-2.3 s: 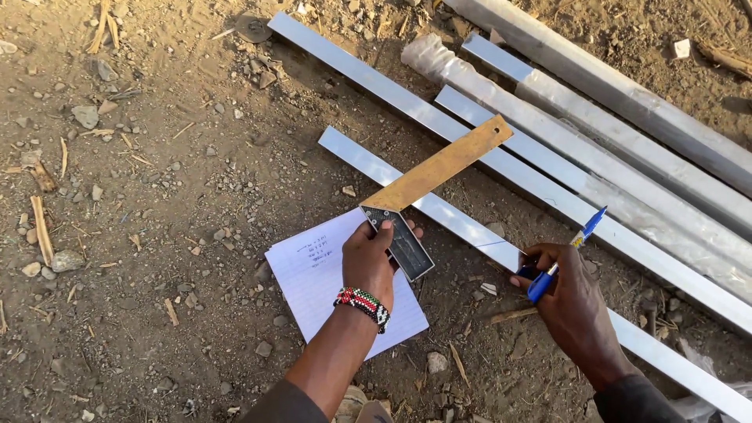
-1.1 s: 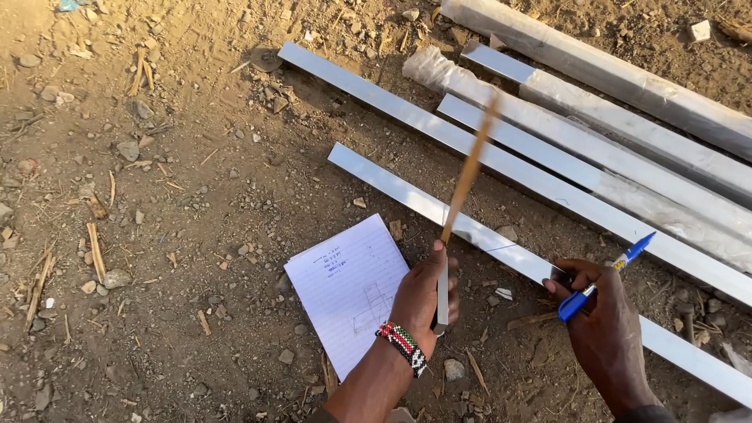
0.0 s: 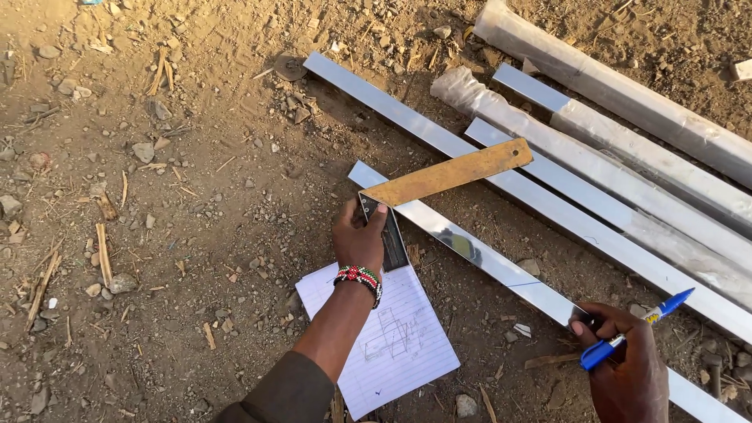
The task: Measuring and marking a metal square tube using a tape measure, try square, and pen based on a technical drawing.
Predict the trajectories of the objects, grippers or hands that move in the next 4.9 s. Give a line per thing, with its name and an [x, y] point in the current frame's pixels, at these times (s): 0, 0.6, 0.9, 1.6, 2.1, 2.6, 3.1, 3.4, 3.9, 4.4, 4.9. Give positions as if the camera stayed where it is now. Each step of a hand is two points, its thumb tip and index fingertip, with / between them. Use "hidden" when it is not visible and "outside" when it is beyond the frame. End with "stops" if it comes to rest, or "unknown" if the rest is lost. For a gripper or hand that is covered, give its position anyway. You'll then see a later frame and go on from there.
try square with rusty blade: [435, 179] [432, 178] [426, 175] [440, 194] [443, 195] [450, 205] [395, 139] [361, 149] [339, 145] [366, 140] [358, 141]
blue marker pen: [638, 329] [630, 324] [627, 345] [623, 314] [634, 299] [629, 318] [637, 315] [635, 319] [637, 320] [632, 321] [633, 315]
blue pen cap: [597, 354] [585, 354] [570, 359] [587, 349] [627, 341] [591, 355] [601, 354] [604, 350] [605, 351] [597, 356] [606, 344]
left hand: [383, 206]/[355, 199] [381, 213]/[349, 208] [380, 216]/[376, 203] [389, 229]/[384, 208] [387, 229]/[387, 211] [395, 234]/[394, 219] [369, 218]/[385, 214] [366, 233]/[384, 221] [372, 204]/[374, 232] [347, 222]/[364, 202] [368, 219]/[371, 194]
right hand: [576, 328]/[602, 331] [566, 337]/[587, 312] [561, 333]/[579, 343] [562, 331]/[587, 310] [597, 317]/[620, 322] [570, 333]/[597, 351] [581, 342]/[580, 314] [572, 332]/[583, 300] [568, 334]/[583, 302] [564, 335]/[578, 305] [565, 327]/[576, 309]

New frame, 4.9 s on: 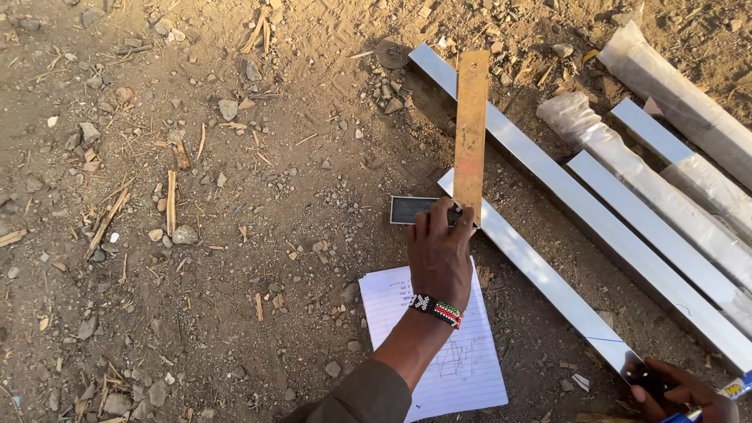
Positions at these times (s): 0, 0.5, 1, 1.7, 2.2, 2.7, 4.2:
try square with rusty blade: [470, 150] [466, 142] [465, 136] [466, 139] [466, 143] [432, 145] [467, 193]
blue marker pen: [719, 398] [609, 230] [493, 149] [486, 162] [518, 171] [674, 376] outside
blue pen cap: [679, 419] [664, 248] [523, 145] [509, 152] [551, 171] [636, 412] outside
shiny metal square tube: [630, 365] [599, 338] [599, 338] [599, 338] [599, 338] [621, 357] outside
left hand: [459, 233]/[470, 209] [468, 241]/[467, 205] [473, 248]/[465, 203] [480, 262]/[469, 204] [469, 250]/[470, 208] [413, 206]/[407, 193] [418, 231]/[422, 225]
right hand: [633, 389]/[648, 374] [596, 209]/[565, 213] [465, 138]/[463, 151] [459, 157]/[464, 165] [487, 165]/[482, 173] [596, 380]/[653, 349] outside/[727, 412]

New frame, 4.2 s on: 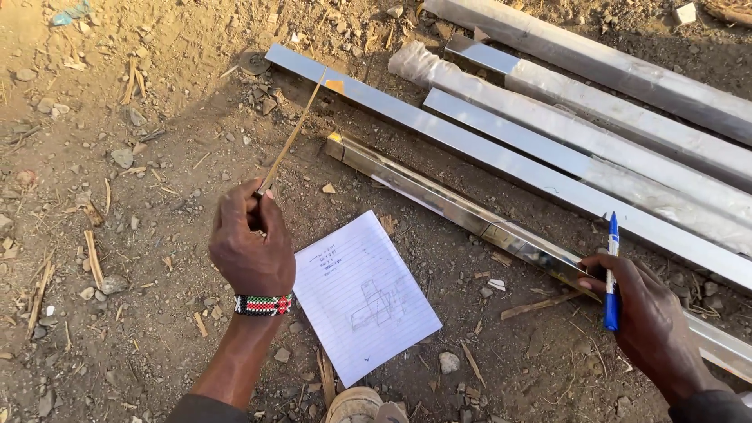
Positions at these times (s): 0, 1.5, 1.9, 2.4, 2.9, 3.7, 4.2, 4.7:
try square with rusty blade: [286, 148] [506, 224] [628, 286] [615, 260] [619, 255] stops
blue marker pen: [612, 270] [608, 294] [675, 386] [707, 333] [590, 239] [586, 231] stops
blue pen cap: [611, 311] [583, 332] [633, 350] [738, 386] [636, 227] [626, 217] [619, 216] [619, 220]
shiny metal square tube: [564, 266] [588, 280] [594, 280] stops
left hand: [257, 194]/[253, 187] [415, 258]/[414, 242] [527, 290]/[516, 286] [533, 276]/[532, 278] [529, 274]/[526, 272] [532, 273]/[530, 272] [531, 271]/[529, 270] [530, 266]/[529, 266]
right hand: [596, 291]/[587, 261] [566, 308]/[586, 284] [622, 392]/[638, 386] [675, 320]/[655, 294] [564, 239]/[556, 263] [557, 232]/[554, 242] [556, 233]/[557, 236] [568, 231]/[574, 225]

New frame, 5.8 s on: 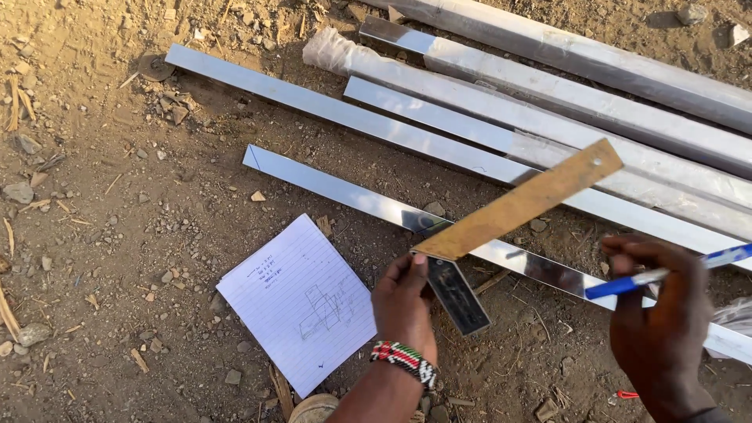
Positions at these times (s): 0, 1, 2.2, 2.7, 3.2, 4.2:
try square with rusty blade: [508, 210] [448, 190] [502, 191] [326, 263] [432, 408] outside
blue marker pen: [670, 269] [597, 305] outside [646, 390] [633, 346] [573, 349]
blue pen cap: [611, 288] [555, 323] outside outside [720, 333] [586, 336]
shiny metal square tube: [523, 262] [523, 278] [532, 257] stops
left hand: [422, 255]/[425, 254] [375, 251]/[368, 250] [379, 227]/[385, 232] [290, 343]/[296, 336] outside [582, 370]/[573, 384]
right hand: [588, 266]/[607, 248] [551, 313]/[566, 307] [707, 382]/[703, 349] [613, 376]/[600, 372] [662, 327]/[552, 328] [596, 306]/[586, 344]

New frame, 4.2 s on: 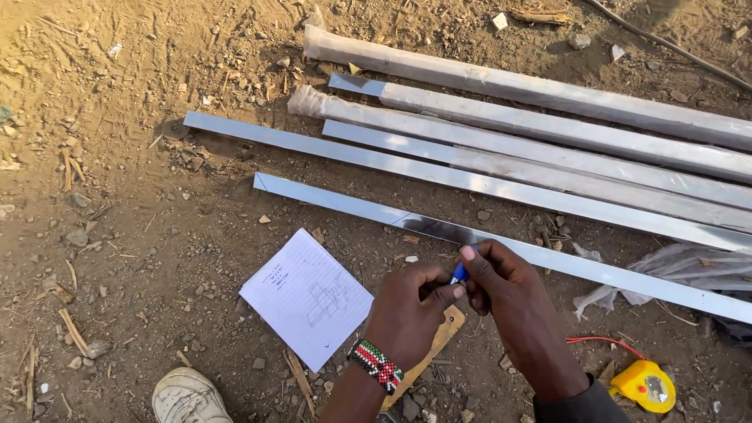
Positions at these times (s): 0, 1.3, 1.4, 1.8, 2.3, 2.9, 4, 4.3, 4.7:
blue marker pen: [456, 278] [350, 254] [349, 251] [367, 262] [380, 262] [390, 273] [371, 270] [354, 280] [321, 260]
blue pen cap: [462, 270] [413, 264] [413, 264] [416, 258] [420, 248] [414, 264] [449, 239] [416, 266] [394, 284]
left hand: [461, 290]/[458, 299] [325, 244]/[321, 253] [322, 239]/[319, 249] [384, 258]/[390, 257] [388, 273]/[401, 245] [384, 276]/[375, 305] [356, 275]/[366, 283] [327, 260]/[315, 212] [290, 245]/[267, 225]
right hand: [465, 252]/[463, 275] [403, 273]/[400, 259] [402, 271]/[399, 260] [417, 262]/[406, 253] [421, 255]/[417, 246] [400, 269]/[386, 263] [427, 245]/[422, 238] [392, 277]/[385, 264] [365, 291]/[358, 279]

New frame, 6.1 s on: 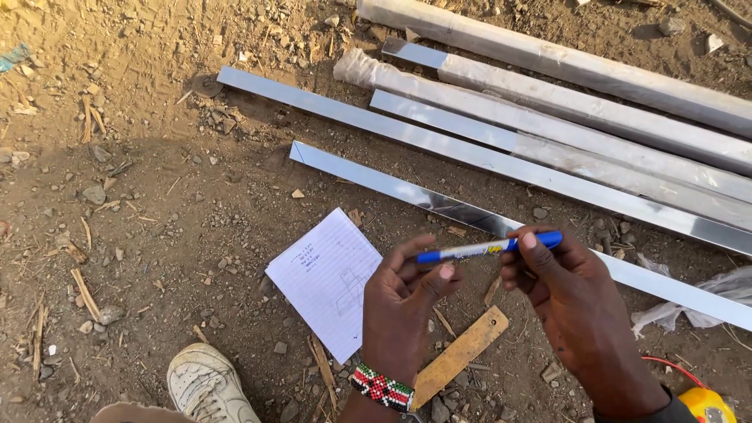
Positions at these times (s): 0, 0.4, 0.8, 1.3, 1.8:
blue marker pen: [485, 248] [520, 141] [511, 128] stops
blue pen cap: [541, 240] [553, 155] [541, 135] stops
left hand: [454, 273]/[436, 240] [412, 273]/[412, 267] [407, 282]/[411, 281] [421, 263]/[424, 262] [446, 291]/[448, 288]
right hand: [529, 242]/[512, 240] [537, 155]/[540, 145] [537, 152]/[548, 135] outside outside

